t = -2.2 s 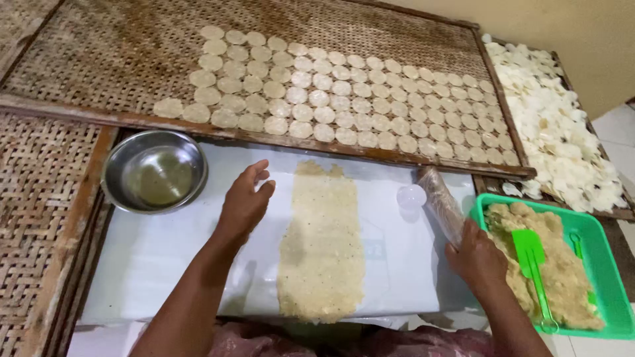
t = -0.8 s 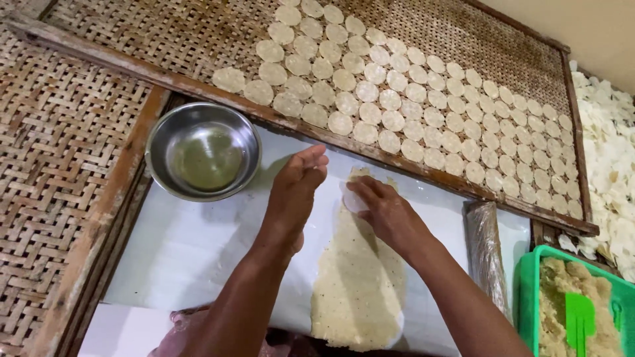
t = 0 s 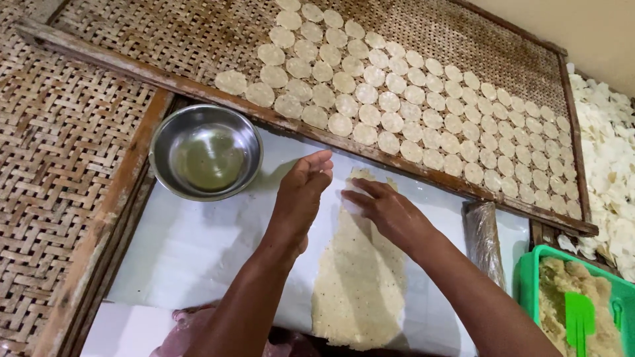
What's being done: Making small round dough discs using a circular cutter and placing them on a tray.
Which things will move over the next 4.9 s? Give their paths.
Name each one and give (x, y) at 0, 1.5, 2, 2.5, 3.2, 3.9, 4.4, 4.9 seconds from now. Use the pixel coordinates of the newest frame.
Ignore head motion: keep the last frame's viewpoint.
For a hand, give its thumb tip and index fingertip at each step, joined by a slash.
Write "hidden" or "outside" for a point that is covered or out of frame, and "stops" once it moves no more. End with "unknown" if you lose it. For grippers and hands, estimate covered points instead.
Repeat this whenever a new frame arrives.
small translucent plastic cup cutter: (352, 201) (353, 198) (379, 202) (375, 202) (374, 201) (424, 193) (389, 223) (352, 226)
right hand: (362, 214)/(347, 195) (349, 209)/(356, 180) (388, 215)/(377, 186) (382, 216)/(375, 188) (376, 213)/(382, 185) (428, 206)/(427, 173) (400, 240)/(388, 210) (362, 241)/(348, 211)

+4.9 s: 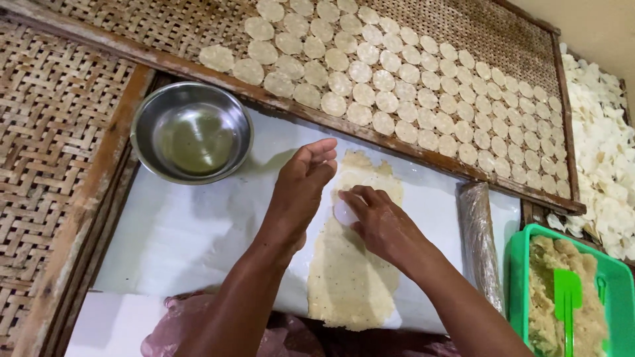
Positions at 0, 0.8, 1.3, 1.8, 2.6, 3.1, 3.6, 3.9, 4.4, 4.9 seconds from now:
small translucent plastic cup cutter: (346, 211) (340, 210) (341, 210) (340, 208) (383, 189) (373, 215) (366, 214) (365, 213) (364, 214) (368, 212)
left hand: (333, 164)/(333, 142) (337, 168)/(337, 145) (339, 169)/(338, 148) (340, 170)/(340, 146) (337, 169)/(336, 146) (338, 171)/(336, 149) (340, 171)/(339, 149) (343, 173)/(342, 151) stops
right hand: (357, 227)/(343, 196) (344, 226)/(337, 194) (337, 227)/(334, 184) (344, 225)/(339, 192) (381, 205)/(383, 170) (378, 231)/(373, 199) (376, 228)/(371, 200) (373, 231)/(369, 197) (369, 230)/(368, 196) (361, 223)/(375, 189)

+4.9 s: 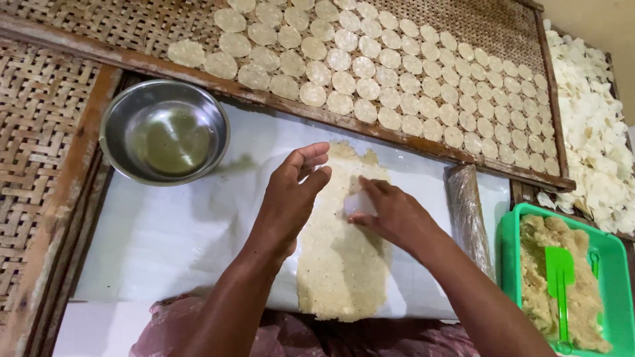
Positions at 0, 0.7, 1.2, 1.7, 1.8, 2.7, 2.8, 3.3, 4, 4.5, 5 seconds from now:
small translucent plastic cup cutter: (358, 205) (422, 193) (403, 190) (386, 192) (386, 192) (382, 191) (382, 191) (451, 194) (344, 238) (322, 235) (319, 237)
right hand: (351, 217)/(364, 181) (425, 208)/(424, 174) (405, 207)/(400, 175) (398, 207)/(383, 180) (399, 210)/(382, 178) (382, 208)/(386, 173) (382, 207)/(388, 172) (457, 204)/(457, 177) (348, 257)/(339, 220) (332, 251)/(320, 219) (317, 254)/(321, 228)

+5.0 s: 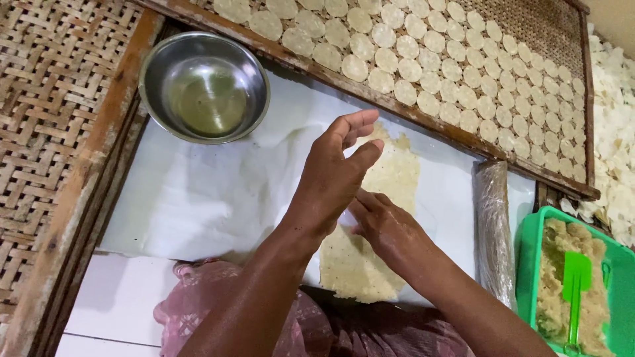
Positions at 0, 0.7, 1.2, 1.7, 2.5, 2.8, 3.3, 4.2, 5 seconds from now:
small translucent plastic cup cutter: (348, 216) (353, 209) (349, 214) (350, 212) (398, 215) (405, 210) (374, 212) (357, 214) (361, 211)
left hand: (380, 143)/(375, 113) (383, 145)/(376, 116) (381, 146)/(372, 119) (386, 139)/(377, 112) (387, 141)/(377, 114) (388, 140)/(376, 113) (389, 139)/(380, 113) (389, 148)/(390, 119) (389, 151)/(388, 126)
right hand: (345, 232)/(351, 207) (358, 229)/(342, 206) (345, 240)/(349, 193) (355, 234)/(345, 197) (407, 236)/(399, 200) (412, 230)/(408, 193) (384, 230)/(375, 194) (363, 230)/(353, 196) (354, 229)/(361, 188)

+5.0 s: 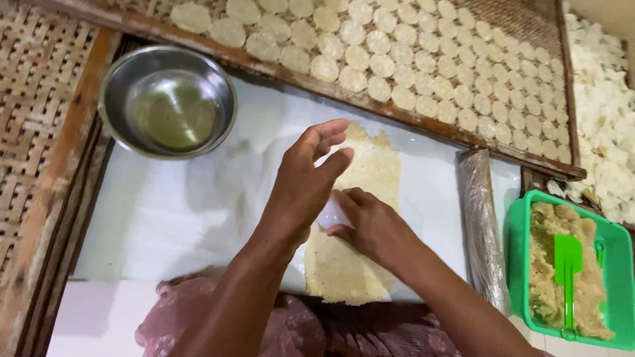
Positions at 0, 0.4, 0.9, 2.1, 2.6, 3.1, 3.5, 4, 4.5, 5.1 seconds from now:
small translucent plastic cup cutter: (333, 214) (389, 212) (362, 216) (360, 217) (357, 215) (355, 214) (356, 214) (405, 198) (399, 215) (386, 209)
right hand: (327, 233)/(333, 191) (390, 230)/(386, 191) (369, 238)/(360, 198) (350, 248)/(365, 185) (370, 235)/(349, 208) (361, 234)/(355, 198) (360, 235)/(356, 197) (410, 211)/(405, 178) (405, 235)/(395, 201) (396, 228)/(386, 193)

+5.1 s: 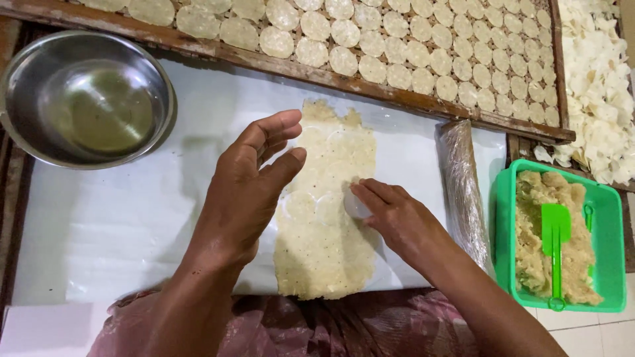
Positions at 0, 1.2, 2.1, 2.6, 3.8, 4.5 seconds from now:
small translucent plastic cup cutter: (357, 202) (357, 202) (351, 214) (295, 253) (296, 256) (367, 234)
left hand: (300, 159)/(301, 121) (306, 166)/(305, 124) (308, 168)/(307, 120) (307, 166)/(305, 120) (318, 172)/(314, 122) (318, 167)/(315, 117)
right hand: (369, 223)/(356, 186) (354, 220)/(369, 182) (358, 235)/(348, 189) (307, 273)/(293, 234) (305, 272)/(288, 237) (371, 254)/(364, 204)

